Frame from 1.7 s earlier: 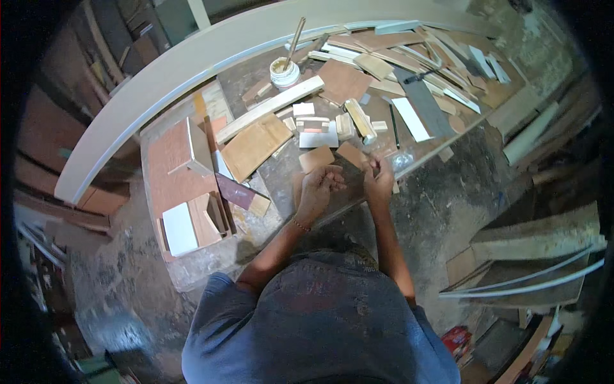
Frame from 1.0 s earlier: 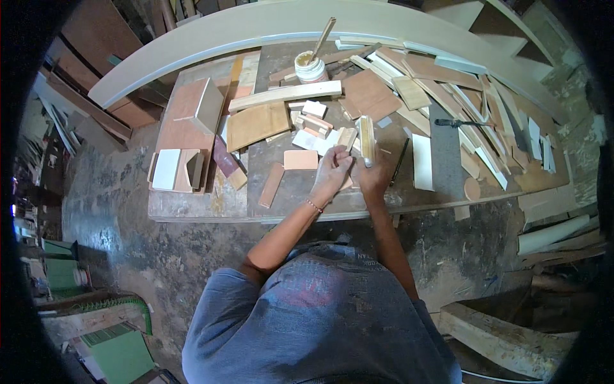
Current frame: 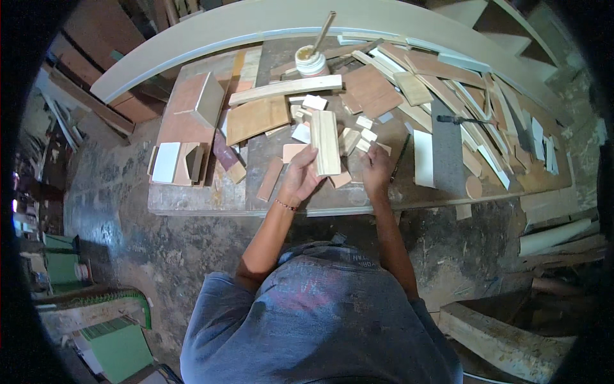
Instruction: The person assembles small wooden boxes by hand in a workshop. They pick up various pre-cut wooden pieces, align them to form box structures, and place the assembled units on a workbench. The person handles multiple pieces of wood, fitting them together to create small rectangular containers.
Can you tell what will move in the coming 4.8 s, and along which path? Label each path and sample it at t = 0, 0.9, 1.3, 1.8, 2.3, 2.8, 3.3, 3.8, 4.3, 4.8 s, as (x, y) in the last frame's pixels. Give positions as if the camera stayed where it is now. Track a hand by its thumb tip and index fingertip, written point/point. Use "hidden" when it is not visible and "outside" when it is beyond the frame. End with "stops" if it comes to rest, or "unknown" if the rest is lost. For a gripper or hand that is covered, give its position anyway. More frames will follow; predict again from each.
miniature wooden sofa (long narrow box): (325, 143) (234, 169) (184, 181) (146, 214) (121, 173) (125, 146) (143, 127) (153, 126) (171, 122) (173, 120)
miniature wooden table with rounded top: (304, 116) (329, 141) (223, 173) (172, 218) (131, 171) (167, 125) (182, 112) (176, 115) stops
left hand: (315, 147)/(329, 139) (227, 181)/(245, 166) (179, 191)/(200, 180) (142, 221)/(157, 211) (119, 180)/(127, 169) (122, 153)/(130, 141) (138, 136)/(145, 122) (151, 121)/(152, 122) (167, 117)/(169, 110) (175, 113)/(184, 95)
right hand: (362, 154)/(374, 143) (328, 146)/(331, 139) (219, 178)/(220, 167) (171, 227)/(175, 216) (125, 176)/(134, 169) (165, 133)/(170, 126) (181, 121)/(186, 111) (156, 134)/(165, 135) (171, 136)/(180, 144) (163, 137)/(172, 141)

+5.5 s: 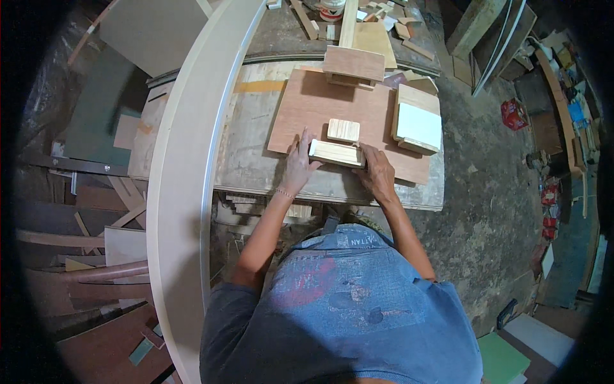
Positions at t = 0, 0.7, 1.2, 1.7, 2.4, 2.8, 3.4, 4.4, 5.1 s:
left hand: (320, 162)/(305, 128) (301, 153)/(298, 128) (330, 125)/(325, 119) (332, 119)/(328, 114) (311, 144)/(309, 143) (311, 147)/(309, 142) (312, 168)/(309, 136) (307, 162)/(305, 127) (321, 100)/(315, 78)
right hand: (360, 172)/(363, 145) (373, 145)/(378, 137) (354, 130)/(361, 121) (354, 123)/(360, 119) (367, 153)/(369, 147) (364, 156)/(367, 148) (364, 174)/(370, 141) (358, 172)/(368, 141) (377, 99)/(379, 93)

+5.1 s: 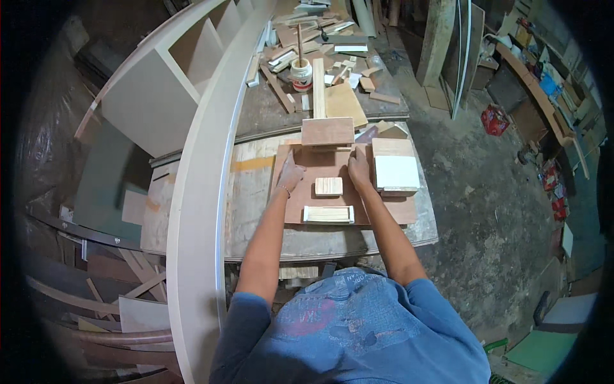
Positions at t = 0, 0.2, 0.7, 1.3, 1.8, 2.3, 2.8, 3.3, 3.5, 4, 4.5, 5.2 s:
miniature wooden bed with white panel: (395, 165) (395, 165) (395, 165) (395, 165) (395, 165) (395, 165) (395, 165) (395, 165) (395, 165) (392, 165) (398, 176) (402, 182)
left hand: (304, 170)/(295, 151) (304, 171)/(297, 158) (303, 172)/(299, 168) (305, 172)/(300, 166) (301, 165)/(290, 146) (311, 160)/(297, 136) (304, 159)/(296, 141) (290, 160)/(282, 150) (318, 173)/(314, 163) (391, 180)/(368, 171) (403, 193)/(382, 186) (421, 201)/(419, 195)
right hand: (352, 158)/(354, 150) (349, 158)/(352, 146) (347, 157)/(349, 144) (348, 158)/(350, 145) (348, 151)/(355, 141) (341, 156)/(348, 138) (342, 153)/(345, 143) (390, 147)/(397, 138) (414, 156)/(422, 151) (416, 158)/(410, 165) (421, 155)/(411, 164) (394, 140)/(391, 157)

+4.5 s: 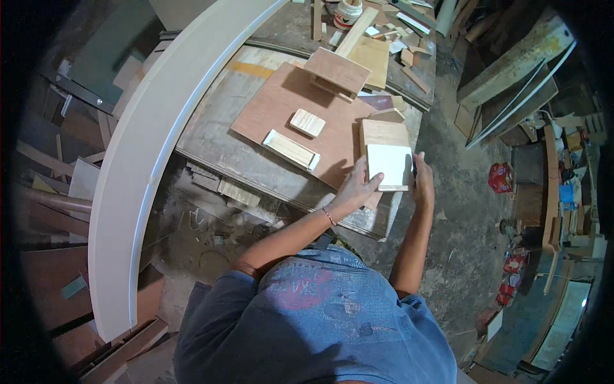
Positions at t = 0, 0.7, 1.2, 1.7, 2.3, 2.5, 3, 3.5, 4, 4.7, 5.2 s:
miniature wooden bed with white panel: (387, 156) (387, 163) (378, 161) (374, 161) (377, 165) (378, 165) (380, 165) (374, 169) stops
reddish plywood base board: (319, 131) (319, 131) (319, 131) (319, 131) (319, 131) (319, 131) (319, 131) (319, 138) (318, 137) (315, 134) (311, 142)
left hand: (381, 174)/(364, 155) (393, 194)/(395, 187) (402, 199)/(403, 190) (352, 199)/(347, 193) (359, 205)/(353, 200) (360, 207)/(355, 203) (357, 207)/(351, 203) (370, 215)/(361, 202) (359, 212)/(351, 204) (341, 211)/(338, 205) (363, 216)/(359, 211)
right hand: (421, 152)/(406, 155) (404, 120)/(391, 135) (353, 108)/(349, 120) (397, 114)/(382, 123) (393, 113)/(380, 126) (394, 114)/(380, 128) (398, 112)/(382, 121) (389, 123)/(387, 127) (387, 130)/(387, 134) (384, 135)/(385, 140) (379, 125)/(385, 131)

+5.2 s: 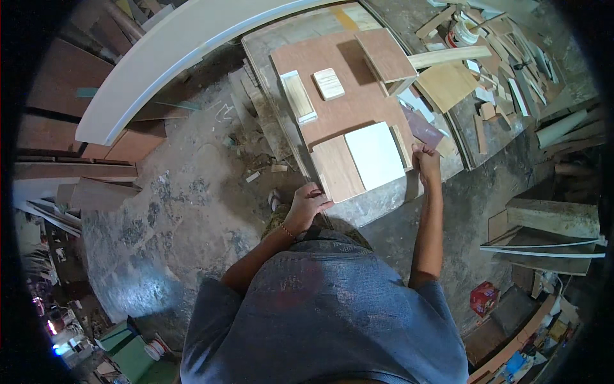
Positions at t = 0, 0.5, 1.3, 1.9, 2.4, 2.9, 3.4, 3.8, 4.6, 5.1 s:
miniature wooden bed with white panel: (361, 161) (361, 161) (361, 161) (361, 161) (361, 161) (331, 126) (337, 126) (326, 126) (328, 120) (360, 127)
reddish plywood base board: (342, 108) (343, 108) (344, 103) (340, 94) (341, 83) (335, 83) stops
sanding block with maroon sandpaper: (424, 130) (427, 135) (436, 147) stops
left hand: (330, 202)/(331, 195) (329, 194)/(330, 187) (319, 187)/(321, 179) (307, 172)/(308, 164) (291, 147)/(294, 142) (301, 173)/(297, 161) (307, 122)/(310, 111) (336, 105)/(346, 94) (298, 125)/(305, 112) (310, 131)/(317, 124)
right hand: (415, 144)/(416, 153) (426, 146)/(438, 127) (429, 152)/(437, 148) (407, 150)/(402, 145) (397, 144)/(393, 140) (375, 96)/(369, 94) (376, 156)/(381, 156) (303, 157)/(326, 154) (389, 156)/(391, 149) (413, 153)/(401, 146)

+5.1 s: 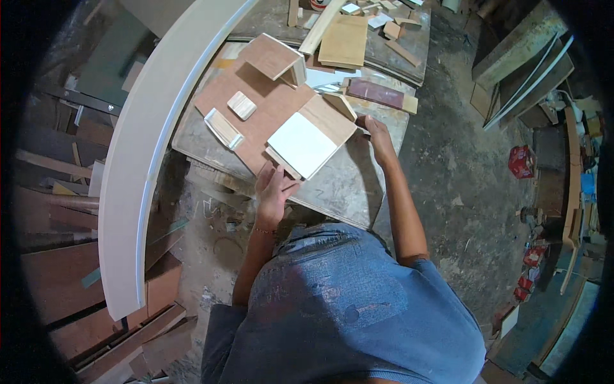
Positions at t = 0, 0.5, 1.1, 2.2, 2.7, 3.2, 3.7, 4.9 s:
miniature wooden bed with white panel: (311, 136) (328, 128) (326, 126) (306, 122) stops
reddish plywood base board: (268, 119) (268, 119) (268, 119) (271, 118) (267, 120) (261, 117) (255, 113) (265, 117)
left hand: (281, 168)/(281, 159) (287, 164)/(286, 154) (290, 162)/(287, 150) (270, 194)/(272, 191) (271, 189)/(277, 185) (236, 171)/(243, 166) (228, 167)/(239, 164) (274, 184)/(276, 179)
right hand: (368, 114)/(355, 118) (358, 112)/(348, 122) (361, 109)/(351, 124) (378, 116)/(355, 127) (384, 113)/(356, 120) (339, 125)/(331, 108) (318, 116)/(319, 110) (333, 145)/(333, 133)

